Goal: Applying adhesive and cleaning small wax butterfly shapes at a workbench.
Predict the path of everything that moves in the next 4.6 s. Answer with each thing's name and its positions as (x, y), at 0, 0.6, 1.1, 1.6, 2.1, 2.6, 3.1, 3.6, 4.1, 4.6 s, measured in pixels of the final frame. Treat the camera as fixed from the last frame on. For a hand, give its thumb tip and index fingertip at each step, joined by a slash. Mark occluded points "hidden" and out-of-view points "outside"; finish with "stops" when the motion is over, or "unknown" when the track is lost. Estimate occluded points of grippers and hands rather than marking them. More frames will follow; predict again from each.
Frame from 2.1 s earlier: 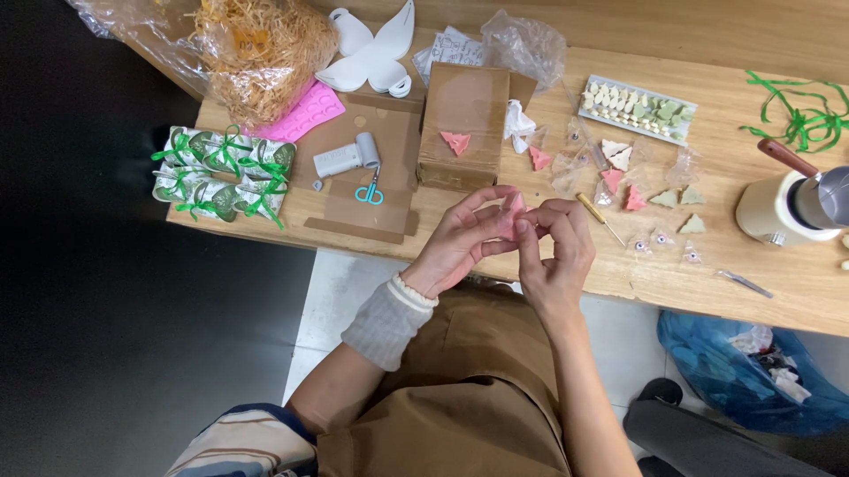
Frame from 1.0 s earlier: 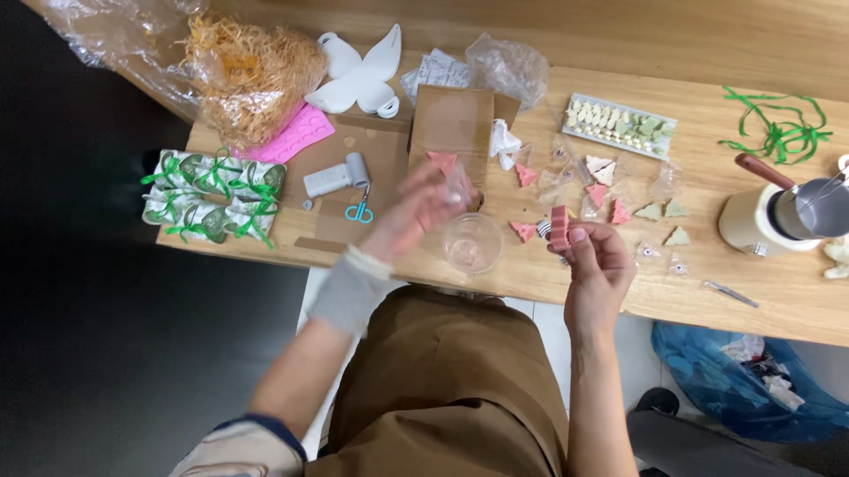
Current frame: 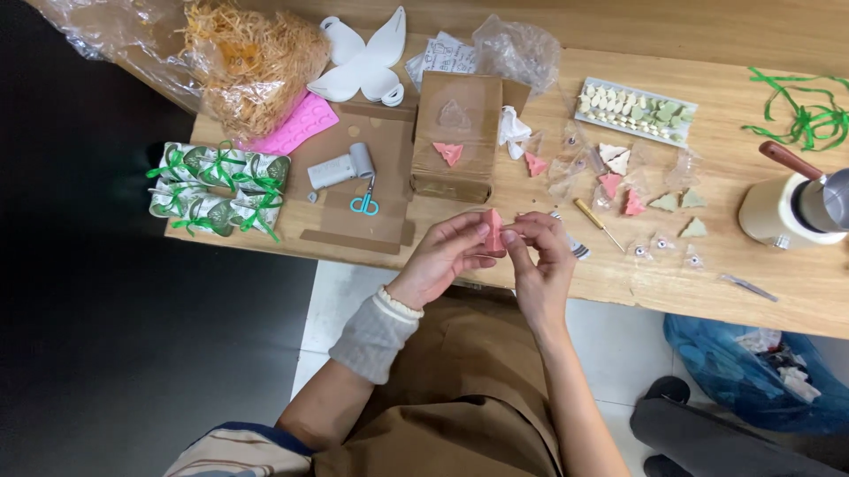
pink tree-shaped wax piece: (492, 232) (472, 225) (468, 226) (471, 232) (476, 229) (478, 228) (471, 223) (475, 227) (461, 222) (404, 220)
left hand: (479, 228)/(495, 220) (468, 228)/(473, 213) (457, 223)/(465, 216) (463, 225)/(476, 218) (464, 225)/(475, 218) (465, 223)/(477, 213) (465, 220)/(471, 213) (474, 223)/(476, 212) (453, 219)/(458, 214) (390, 224)/(396, 214)
right hand: (509, 234)/(509, 229) (479, 290)/(479, 225) (498, 272)/(486, 224) (501, 264)/(490, 216) (512, 272)/(495, 229) (511, 265)/(490, 218) (505, 273)/(486, 220) (504, 276)/(499, 219) (490, 247)/(497, 244) (509, 245)/(520, 253)

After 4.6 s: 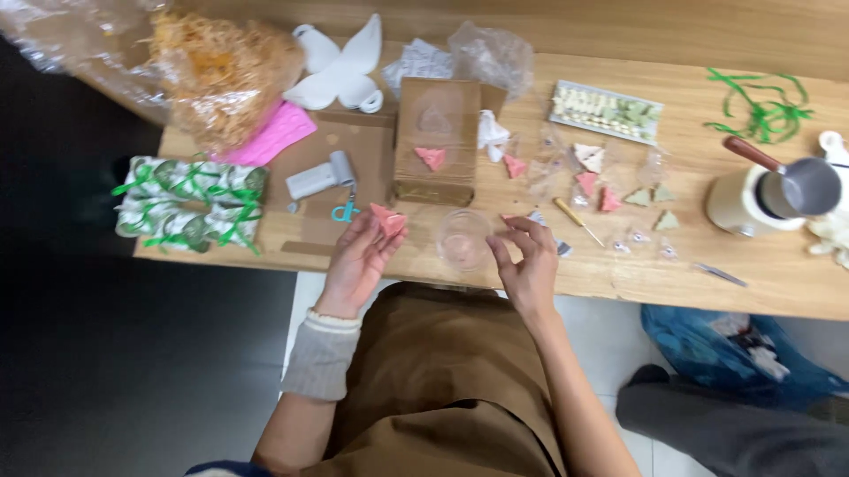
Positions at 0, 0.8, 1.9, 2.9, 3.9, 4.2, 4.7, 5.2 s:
pink tree-shaped wax piece: (387, 220) (462, 228) (479, 234) (446, 226) (473, 225) stops
flat shiny metal scraper tool: (558, 244) (558, 244) (558, 244) (544, 226) (522, 221) (515, 217) (514, 219) (506, 214)
left hand: (374, 225)/(379, 214) (456, 229)/(461, 212) (467, 227)/(480, 213) (434, 220)/(443, 212) (461, 214)/(474, 206) (460, 208)/(475, 206) (454, 204)/(470, 202) (455, 206)/(468, 201)
right hand: (493, 239)/(505, 247) (492, 232)/(491, 211) (500, 238)/(504, 212) (547, 245)/(554, 226) (538, 228)/(523, 219) (519, 216)/(517, 213) (521, 214)/(523, 211) (515, 210)/(517, 208)

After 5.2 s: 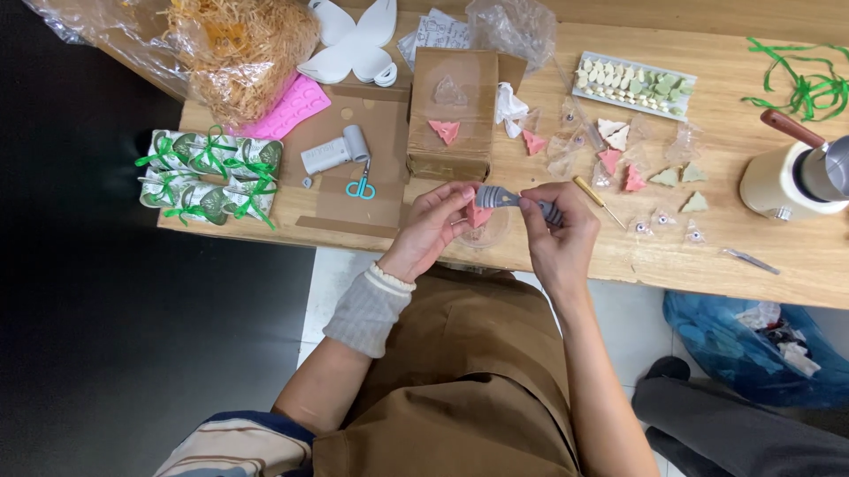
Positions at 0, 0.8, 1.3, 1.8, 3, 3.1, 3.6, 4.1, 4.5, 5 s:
flat shiny metal scraper tool: (515, 201) (523, 218) (521, 217) (515, 227) (523, 222) (512, 225) (513, 220) (535, 222) (519, 223) (517, 230)
right hand: (525, 198)/(527, 196) (533, 213)/(535, 213) (527, 214)/(529, 211) (522, 224)/(531, 211) (533, 217)/(542, 209) (520, 221)/(530, 212) (520, 217)/(529, 210) (538, 218)/(545, 213) (526, 224)/(536, 213) (527, 230)/(537, 221)

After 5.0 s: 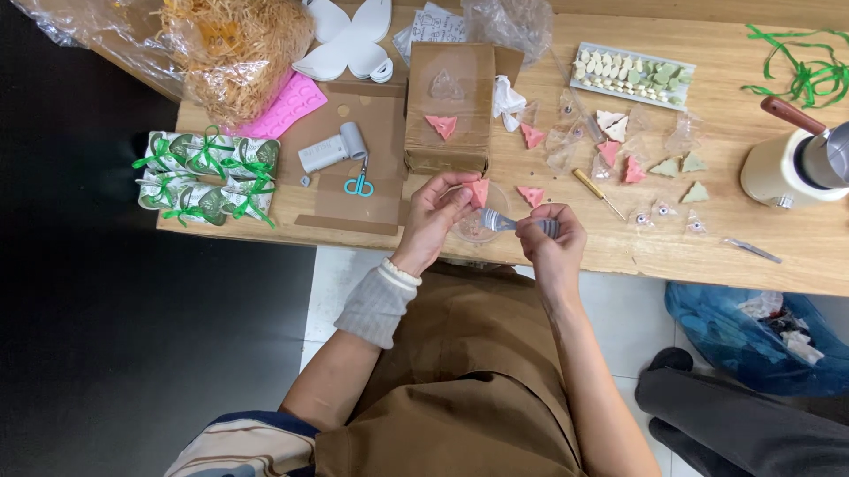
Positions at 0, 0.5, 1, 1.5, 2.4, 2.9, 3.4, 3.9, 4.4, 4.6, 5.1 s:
flat shiny metal scraper tool: (515, 224) (520, 220) (520, 220) (517, 216) (553, 217) (532, 224) (567, 222) (567, 213) (595, 208) stops
left hand: (469, 194)/(476, 180) (463, 189)/(468, 176) (463, 189)/(470, 179) (467, 193)/(472, 181) (463, 189)/(467, 184) (488, 205)/(483, 198) (483, 221)/(491, 210) (464, 180)/(478, 174) (459, 186)/(475, 178) (460, 181)/(476, 181) (469, 179)/(485, 185)
right hand: (525, 223)/(535, 214) (526, 222)/(537, 212) (529, 221)/(539, 209) (519, 217)/(530, 211) (558, 215)/(570, 212) (542, 218)/(545, 206) (580, 225)/(579, 214) (570, 219)/(571, 213) (546, 207)/(553, 185) (471, 217)/(473, 172) (474, 221)/(474, 199)

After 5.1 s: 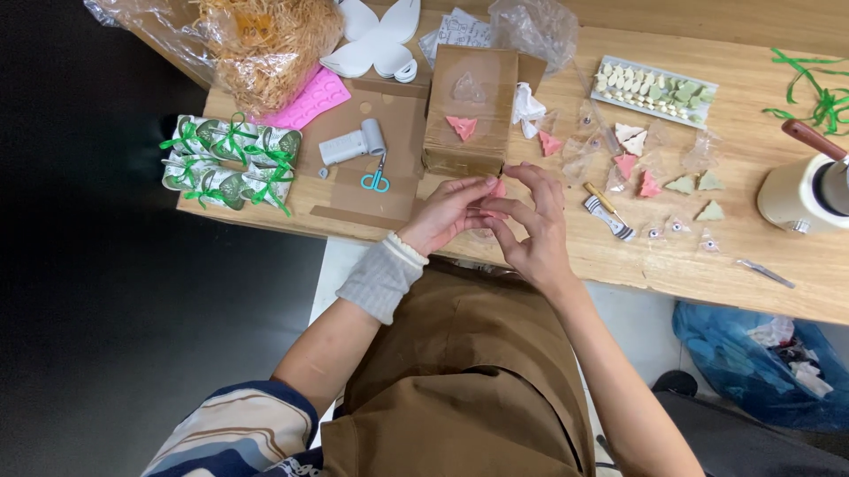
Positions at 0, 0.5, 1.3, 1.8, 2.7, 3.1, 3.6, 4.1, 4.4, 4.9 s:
pink tree-shaped wax piece: (494, 197) (491, 197) (496, 200) (495, 196) (467, 196) (476, 190) (448, 139) (494, 127) stops
left hand: (485, 181)/(501, 189) (481, 175)/(499, 185) (483, 184)/(503, 181) (479, 183)/(496, 178) (451, 182)/(469, 176) (460, 179)/(477, 174) (443, 123)/(451, 109) (492, 103)/(483, 101) (459, 197)/(459, 199) (428, 201)/(435, 182)
right hand: (488, 223)/(490, 200) (511, 208)/(513, 200) (514, 202)/(516, 192) (501, 206)/(510, 188) (494, 223)/(501, 192) (509, 239)/(483, 200) (505, 224)/(519, 232) (541, 214)/(544, 216) (498, 214)/(509, 217) (551, 153)/(559, 143)

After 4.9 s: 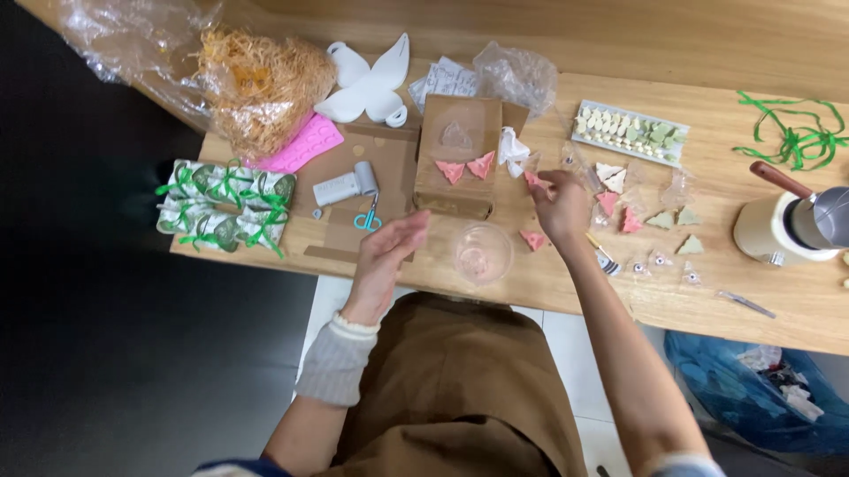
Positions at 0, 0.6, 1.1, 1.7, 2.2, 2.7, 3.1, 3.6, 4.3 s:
crumpled white tissue: (512, 151) (536, 135) (556, 209) (537, 257) (544, 253) (544, 190) (524, 142) stops
left hand: (417, 235)/(423, 217) (443, 214)/(452, 204) (527, 218)/(535, 220) (535, 233)/(522, 242) (533, 249)/(538, 240) (462, 215)/(465, 202) (376, 186)/(425, 185) (386, 208)/(400, 192) (401, 210)/(417, 189)
right hand: (535, 184)/(542, 175) (539, 155)/(542, 156) (536, 246)/(568, 246) (540, 251)/(542, 240) (550, 253)/(539, 243) (564, 201)/(565, 219) (543, 166)/(543, 154) (601, 193)/(571, 214) (608, 258)/(580, 264)

